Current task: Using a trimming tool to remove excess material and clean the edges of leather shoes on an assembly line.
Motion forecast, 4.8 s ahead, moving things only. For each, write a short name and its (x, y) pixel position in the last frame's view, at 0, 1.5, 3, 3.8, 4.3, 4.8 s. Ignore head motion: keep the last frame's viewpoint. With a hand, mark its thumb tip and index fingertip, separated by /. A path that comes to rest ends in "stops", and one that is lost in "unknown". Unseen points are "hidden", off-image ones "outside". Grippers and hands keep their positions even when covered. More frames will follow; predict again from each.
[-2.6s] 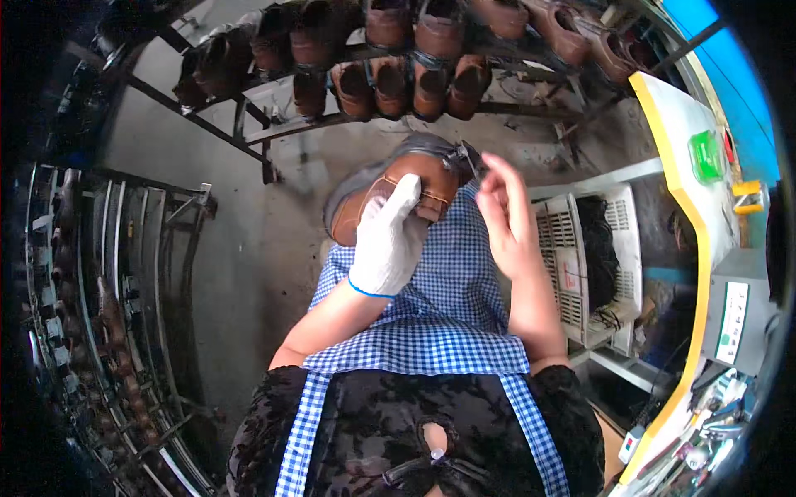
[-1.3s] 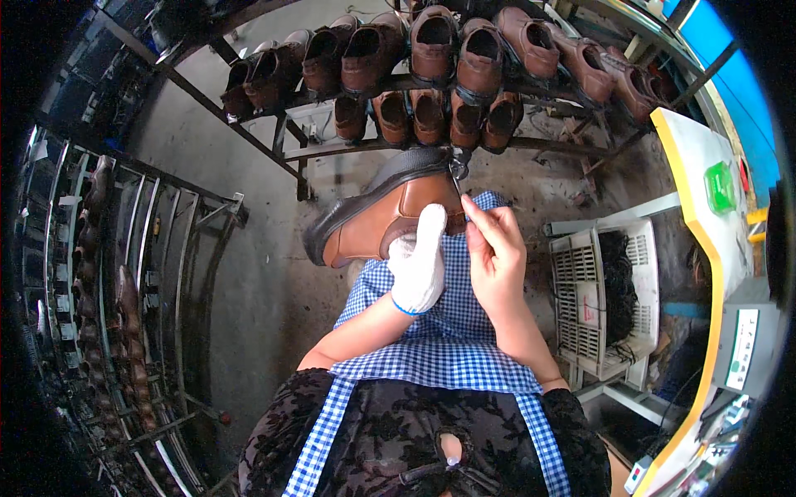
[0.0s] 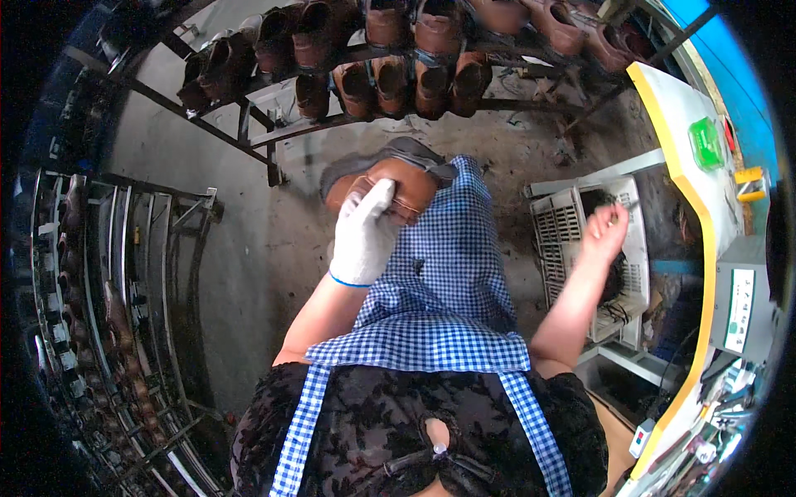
brown leather shoe: (388, 181) (403, 242) (383, 256) (374, 283) (379, 274) (390, 224)
yellow-handled trimming knife: (618, 214) (524, 199) (460, 210) (420, 267) (457, 248) (457, 157)
left hand: (386, 181)/(392, 179) (408, 219)/(414, 170) (382, 235)/(393, 189) (414, 258)/(422, 218) (396, 253)/(406, 212) (340, 263)/(326, 214)
right hand: (614, 204)/(609, 216) (475, 209)/(475, 183) (431, 220)/(433, 201) (446, 247)/(446, 238) (460, 252)/(466, 234) (418, 173)/(423, 163)

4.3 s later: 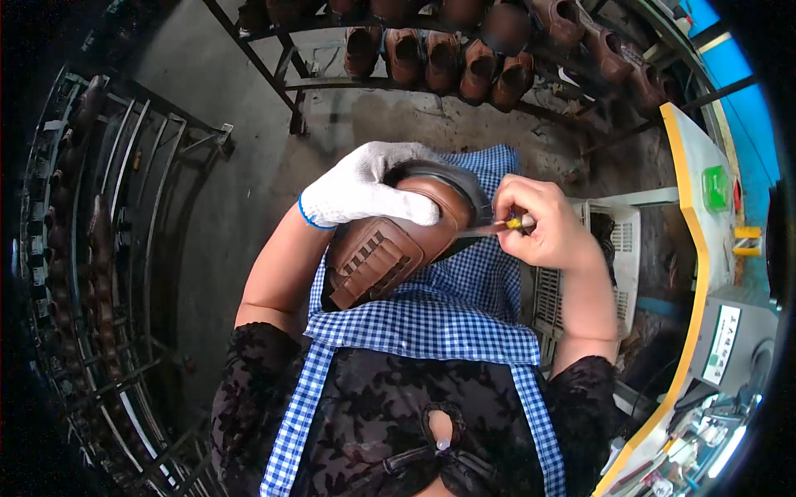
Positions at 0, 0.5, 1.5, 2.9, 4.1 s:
brown leather shoe: (398, 242) (409, 195) (310, 68) stops
brown leather shoe: (362, 51) (362, 51) (362, 51) (406, 188) (399, 257)
yellow-handled trimming knife: (495, 229) (497, 141) (453, 161) hidden (457, 256)
left hand: (438, 219)/(448, 180) (360, 223)/(347, 170) (342, 61)/(327, 48) (342, 155)/(319, 110) (446, 254)/(463, 199)
right hand: (496, 234)/(507, 216) (455, 148)/(459, 139) (436, 158)/(434, 164) (471, 222)/(440, 219) (485, 237)/(490, 223)

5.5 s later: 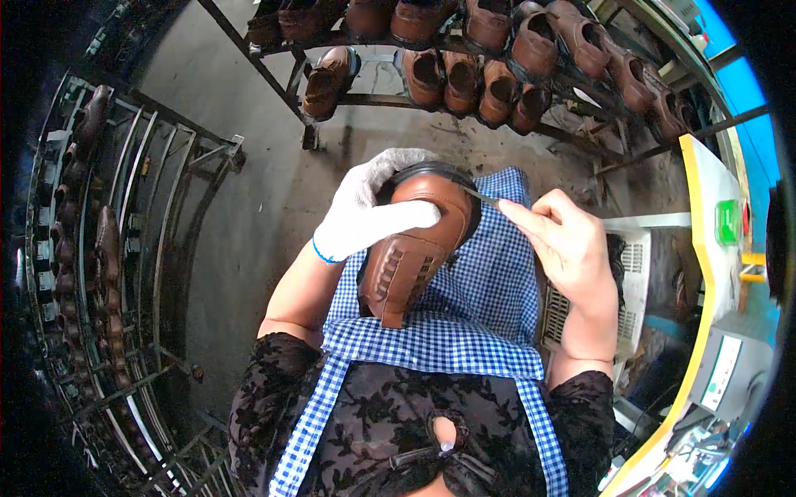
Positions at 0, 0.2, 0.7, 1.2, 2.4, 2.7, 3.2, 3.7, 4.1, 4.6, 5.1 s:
brown leather shoe: (418, 242) (422, 244) (423, 241) (423, 246) (370, 146) (372, 81) stops
pair of brown leather shoes: (442, 81) (442, 81) (442, 81) (442, 81) (442, 81) (442, 81) (451, 81) (435, 101) (375, 183) (374, 203) (395, 216)
yellow-handled trimming knife: (488, 200) (478, 186) (496, 196) (482, 185) (469, 163) (481, 172) (476, 161) (484, 171) (507, 187) (500, 204) (467, 228)
left hand: (435, 218)/(430, 165) (440, 221)/(435, 166) (439, 218)/(432, 162) (444, 225)/(436, 168) (350, 195)/(359, 177) (352, 89)/(355, 93) (445, 62)/(435, 54) (414, 107)/(408, 107) (339, 221)/(334, 205) (344, 235)/(340, 198) (353, 239)/(360, 210)
right hand: (526, 229)/(504, 206) (522, 216)/(500, 192) (532, 228)/(513, 204) (521, 218)/(501, 195) (454, 164)/(457, 144) (463, 170)/(467, 163) (463, 161)/(458, 162) (468, 163)/(461, 169) (487, 178)/(482, 170) (462, 219)/(470, 190) (483, 233)/(481, 225)

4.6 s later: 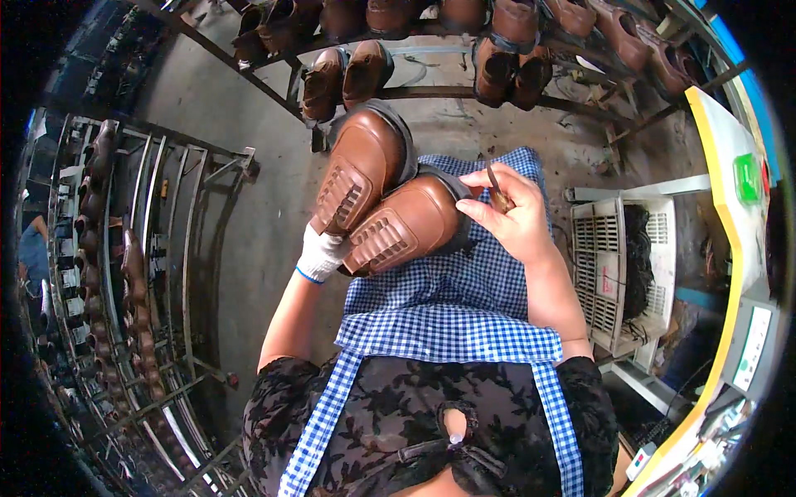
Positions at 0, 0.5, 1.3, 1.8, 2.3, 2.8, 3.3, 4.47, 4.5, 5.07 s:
pair of brown leather shoes: (383, 199) (407, 209) (412, 209) (417, 211) (421, 216) (421, 226) (421, 217) (417, 215) (415, 214) (391, 213)
yellow-handled trimming knife: (498, 190) (474, 216) (517, 220) (496, 174) (466, 165) (488, 176) (530, 227) (487, 246) (490, 247) (512, 241)
left hand: (359, 233)/(350, 198) (369, 235)/(372, 207) (376, 242)/(381, 211) (368, 237)/(373, 204) (378, 244)/(384, 208) (373, 242)/(383, 212) (371, 238)/(376, 213) (365, 238)/(369, 215) (366, 237)/(368, 217) (196, 353)/(198, 348)
right hand: (461, 210)/(466, 179) (491, 219)/(488, 211) (502, 224)/(502, 218) (489, 180)/(489, 167) (480, 168)/(480, 159) (485, 184)/(489, 174) (507, 227)/(511, 226) (496, 251)/(501, 243) (497, 254)/(502, 246) (489, 237)/(492, 231)

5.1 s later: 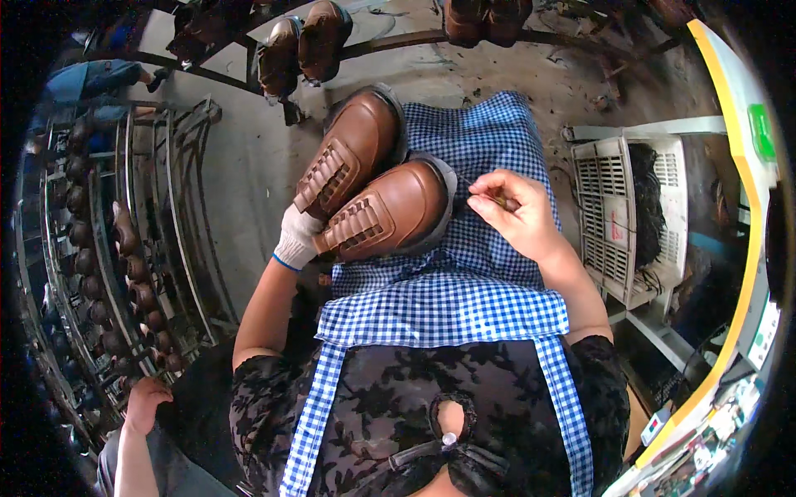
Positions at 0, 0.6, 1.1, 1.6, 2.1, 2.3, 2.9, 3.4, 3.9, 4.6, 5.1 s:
pair of brown leather shoes: (371, 181) (385, 178) (389, 179) (368, 93) (400, 8) (388, 13) stops
pair of brown leather shoes: (485, 20) (485, 20) (485, 20) (485, 20) (485, 20) (485, 20) (487, 3) (484, 48) (457, 74) (430, 164) (435, 169)
yellow-handled trimming knife: (502, 201) (475, 178) (465, 150) (493, 137) (493, 124) (484, 117) (496, 142) (526, 157) (588, 120) (507, 193) (530, 195)
left hand: (203, 368)/(204, 362) (339, 220)/(335, 202) (340, 221)/(336, 202) (334, 126)/(325, 118) (375, 13)/(363, 9) (397, 1)/outside (498, 4)/(465, 2) (449, 57)/(438, 48) (393, 80)/(410, 56) (372, 191)/(385, 159) (381, 190)/(389, 161)
right hand: (474, 200)/(478, 192) (496, 207)/(483, 186) (490, 179)/(481, 158) (491, 147)/(489, 130) (488, 136)/(490, 121) (490, 136)/(493, 121) (492, 148)/(493, 131) (503, 146)/(504, 140) (561, 117)/(575, 97) (525, 199)/(529, 192) (522, 197)/(527, 196)

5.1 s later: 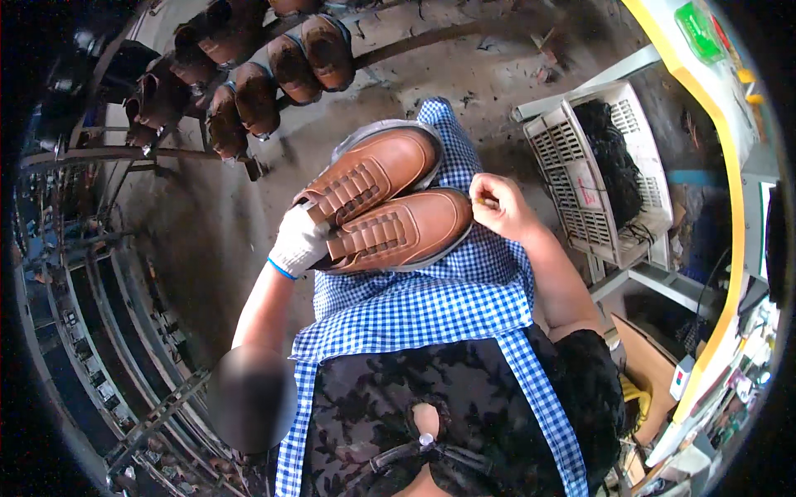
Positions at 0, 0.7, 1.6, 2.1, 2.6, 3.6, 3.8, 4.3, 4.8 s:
pair of brown leather shoes: (387, 201) (387, 203) (388, 212) (373, 175) (421, 44) (401, 37) stops
pair of brown leather shoes: (154, 103) (154, 103) (154, 103) (154, 103) (154, 103) (171, 87) (186, 87) (188, 126) (324, 191)
yellow-handled trimming knife: (483, 201) (449, 139) (455, 148) (517, 159) (477, 179) (466, 182) (461, 191) (461, 184) (386, 164)
left hand: (343, 233)/(343, 204) (341, 236)/(340, 208) (341, 242)/(337, 219) (328, 211)/(322, 189) (404, 54)/(398, 56) (139, 90)/(127, 103) (164, 92)/(154, 97) (167, 171)/(169, 165) (293, 259)/(278, 242)
right hand: (476, 206)/(480, 204) (443, 144)/(439, 135) (446, 157)/(451, 151) (501, 170)/(510, 172) (466, 176)/(470, 168) (450, 178)/(453, 175) (447, 190)/(447, 182) (447, 184)/(448, 179) (358, 169)/(339, 157)

